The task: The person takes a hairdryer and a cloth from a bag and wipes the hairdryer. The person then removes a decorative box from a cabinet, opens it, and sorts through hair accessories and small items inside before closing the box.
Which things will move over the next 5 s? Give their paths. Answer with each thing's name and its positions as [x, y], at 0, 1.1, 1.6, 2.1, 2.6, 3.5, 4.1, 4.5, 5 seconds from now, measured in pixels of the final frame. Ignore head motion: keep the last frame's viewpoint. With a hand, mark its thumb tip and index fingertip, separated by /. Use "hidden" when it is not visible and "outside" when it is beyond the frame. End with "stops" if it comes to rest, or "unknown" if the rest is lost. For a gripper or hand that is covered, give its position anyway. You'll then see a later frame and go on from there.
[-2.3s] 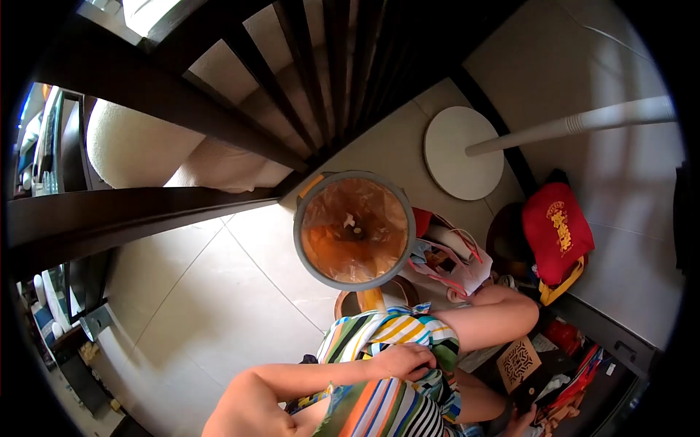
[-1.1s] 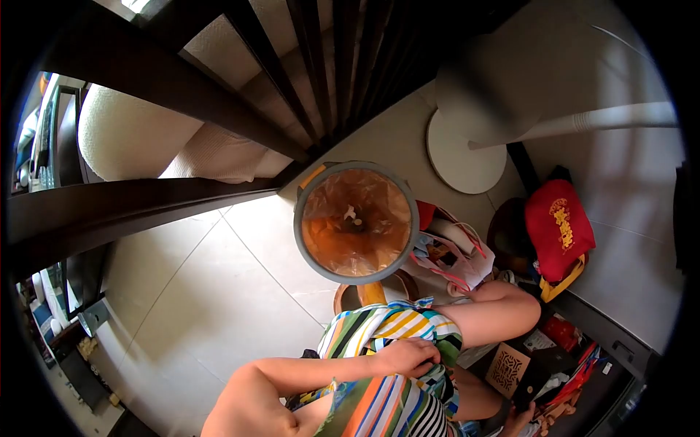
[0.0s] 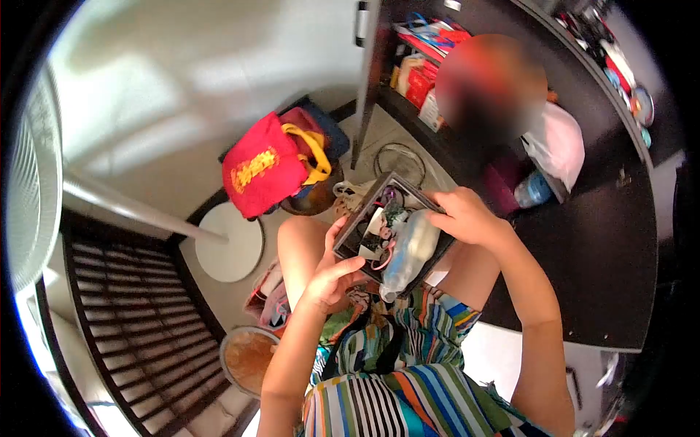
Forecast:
small dark box: [394, 235] [437, 215] [446, 212] [443, 210] [450, 200] [438, 242] stops
small photograph: [392, 210] [467, 192] [498, 229] [464, 254] [495, 246] [442, 323] [450, 325] [433, 317] [402, 293]
white paper card: [373, 231] [373, 231] [373, 231] [388, 224] [439, 218] [352, 291] [237, 361] hidden hidden
left hand: [363, 261]/[348, 219] [416, 233]/[400, 208] [422, 232]/[405, 205] [427, 238]/[407, 210] [426, 225]/[407, 198] [391, 297]/[378, 268] [245, 356]/[240, 359] [311, 317]/[298, 300] [400, 298]/[406, 282]
right hand: [430, 218]/[426, 199] [478, 204]/[480, 201] [504, 216]/[498, 212] [459, 212]/[460, 208] [503, 204]/[508, 201] [432, 281]/[430, 274] [438, 285]/[435, 287] [437, 277]/[439, 274] [422, 227]/[430, 227]

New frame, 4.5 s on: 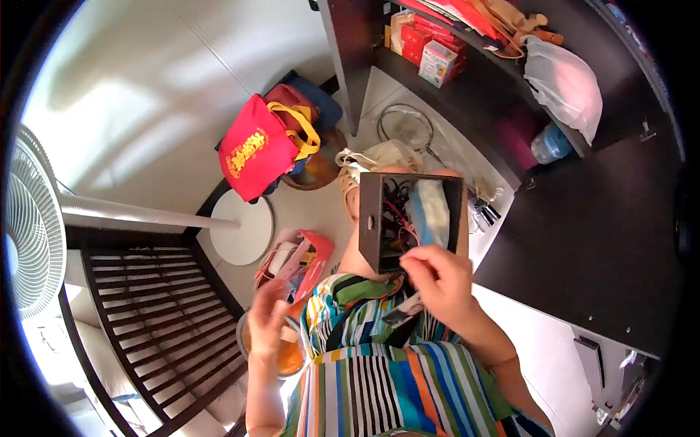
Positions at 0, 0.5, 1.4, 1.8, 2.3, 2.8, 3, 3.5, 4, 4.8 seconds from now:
small photograph: [405, 309] [381, 276] [339, 231] [365, 202] [337, 210] [351, 228] [356, 226] [252, 228] [255, 210] [251, 350]
purple cord: hidden hidden [469, 202] [425, 197] [407, 190] [415, 223] [401, 213] [314, 228] [328, 198] [267, 344]
light pink hair tie with bow: [406, 239] [406, 239] [406, 239] [406, 239] [406, 239] [406, 239] [406, 239] [406, 239] [405, 230] [403, 215]
left hand: [287, 301]/[279, 284] [373, 284]/[379, 265] [371, 243]/[359, 220] [389, 213]/[388, 208] [370, 211]/[366, 207] [372, 227]/[372, 222] [353, 224]/[359, 215] [282, 231]/[279, 229] [284, 211]/[281, 207] [258, 349]/[251, 350]
right hand: [407, 262]/[411, 258] [400, 198]/[412, 198] [486, 185]/[481, 179] [450, 176]/[436, 168] [441, 183]/[434, 177] [441, 166]/[436, 168] [470, 182]/[464, 180] [549, 198]/[512, 189] [385, 267]/[368, 255] [415, 212]/[418, 207]

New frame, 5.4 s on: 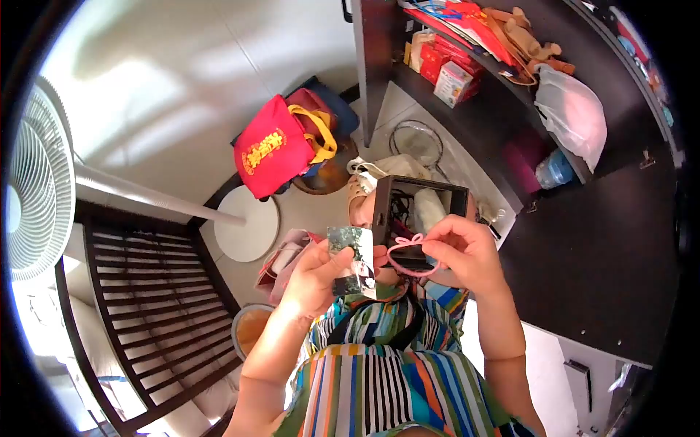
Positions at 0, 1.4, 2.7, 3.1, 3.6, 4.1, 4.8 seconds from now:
small photograph: [352, 262] [332, 263] hidden hidden hidden hidden hidden
plastic bag with blue and white sponge brush: [429, 210] [462, 205] [295, 238] [293, 239] [299, 236] [340, 228] [290, 248]
small clear plastic pouch: hidden [425, 230] [442, 196] [449, 185] [440, 188] [414, 206] [286, 293]
left hand: [348, 248]/[367, 240] [326, 262]/[328, 237] [289, 239]/[301, 223] [300, 239]/[303, 223] [310, 240]/[314, 222] [360, 236]/[365, 211] [313, 249]/[329, 231]
right hand: [427, 246]/[429, 243] [479, 223]/[476, 201] [454, 189]/[458, 185] [464, 176]/[467, 171] [469, 184]/[477, 177] [437, 213]/[444, 222] [289, 287]/[279, 274]

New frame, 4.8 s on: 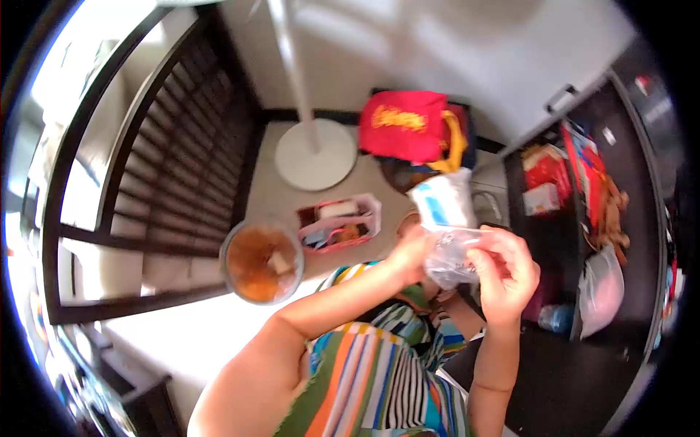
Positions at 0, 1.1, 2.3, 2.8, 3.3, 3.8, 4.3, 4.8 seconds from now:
plastic bag with blue and white sponge brush: [446, 219] [435, 214] [444, 244] [468, 255] [457, 226] [445, 222] [437, 223] [450, 237]
black hair tie: hidden hidden [519, 267] [506, 268] [473, 241] [469, 238] [462, 234] [469, 238]
bundle of black cords: [494, 258] [494, 258] [494, 258] [494, 258] [483, 264] [594, 281] [578, 280] [487, 270]
white plastic tube case: [475, 281] [475, 281] [475, 281] [475, 281] [475, 281] [475, 281] [475, 281] [496, 283]
left hand: [448, 233]/[459, 230] [440, 213]/[437, 213] [438, 232]/[468, 234] [475, 255]/[494, 237] [454, 216]/[459, 225] [435, 206]/[474, 213] [429, 213]/[463, 213] [444, 225]/[467, 230]
right hand: [474, 250]/[483, 236] [503, 280]/[501, 277] [529, 282]/[531, 274] [514, 279]/[515, 273] [483, 274]/[488, 260] [620, 277]/[622, 266] [600, 261]/[601, 256] [500, 285]/[500, 278]

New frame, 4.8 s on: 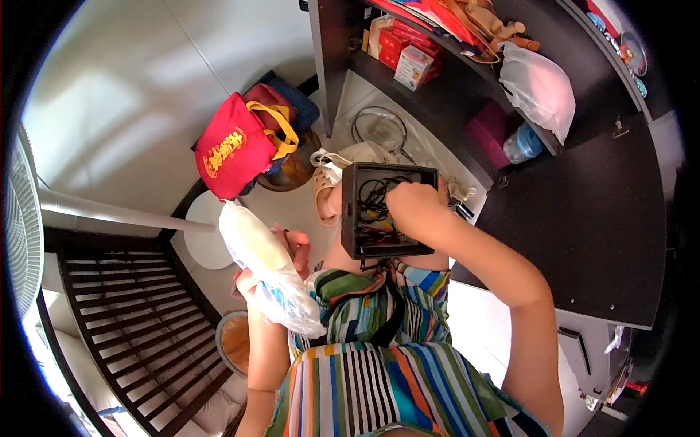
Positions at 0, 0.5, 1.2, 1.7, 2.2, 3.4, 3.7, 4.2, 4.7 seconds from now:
plastic bag with blue and white sponge brush: [269, 268] [273, 268] [290, 231] [274, 231] [267, 229] [292, 234] [294, 234] [309, 227] [261, 241]
white plastic tube case: [406, 211] [424, 199] [359, 178] [341, 182] [356, 156] [348, 188] [348, 189] [318, 211] hidden
left hand: [248, 269]/[284, 237] [259, 274]/[286, 237] [295, 237]/[305, 231] [281, 229]/[288, 219] [273, 231]/[279, 219] [299, 236]/[305, 227] [302, 234]/[305, 224] [327, 241]/[322, 224] [250, 255]/[246, 230]
right hand: [406, 212]/[401, 205] [431, 202]/[420, 149] [366, 182]/[362, 146] [346, 193]/[340, 155] [382, 142]/[379, 101] [352, 186]/[344, 147] [349, 192]/[341, 152] [325, 225]/[305, 185] [390, 227]/[372, 209]

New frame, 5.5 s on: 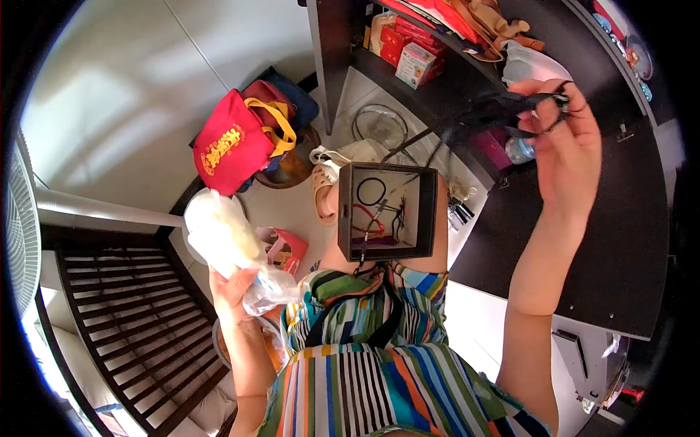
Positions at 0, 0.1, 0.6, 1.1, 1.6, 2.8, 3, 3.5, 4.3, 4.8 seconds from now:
plastic bag with blue and white sponge brush: [233, 249] [235, 260] [215, 280] [275, 259] [286, 268] [212, 286] [202, 290] [207, 285] [214, 263] [210, 261]
black hair tie: hidden hidden [263, 258] hidden hidden hidden hidden [232, 272] hidden hidden
bundle of black cords: [509, 111] [525, 129] [466, 182] [417, 222] [406, 230] [347, 262] [336, 260] [296, 273] [185, 383] [176, 395]
hot pink hair tie: [367, 220] [367, 220] [364, 219] [369, 221] [361, 244] [255, 280] [240, 285] [231, 286] [179, 393] [170, 402]
left hand: [254, 267]/[232, 227] [254, 281]/[239, 234] [208, 262]/[223, 237] [267, 278]/[301, 229] [263, 283]/[301, 228] [213, 309]/[223, 265] [204, 313]/[208, 278] [207, 297]/[215, 263] [231, 280]/[234, 259] [227, 280]/[228, 262]
right hand: [542, 99]/[541, 80] [553, 109]/[552, 90] [385, 220]/[385, 217] [385, 233]/[388, 220] [387, 235]/[401, 224] [320, 239]/[320, 240] [316, 232]/[312, 233] [275, 237]/[289, 245] [175, 372]/[187, 378] [176, 387]/[181, 381]

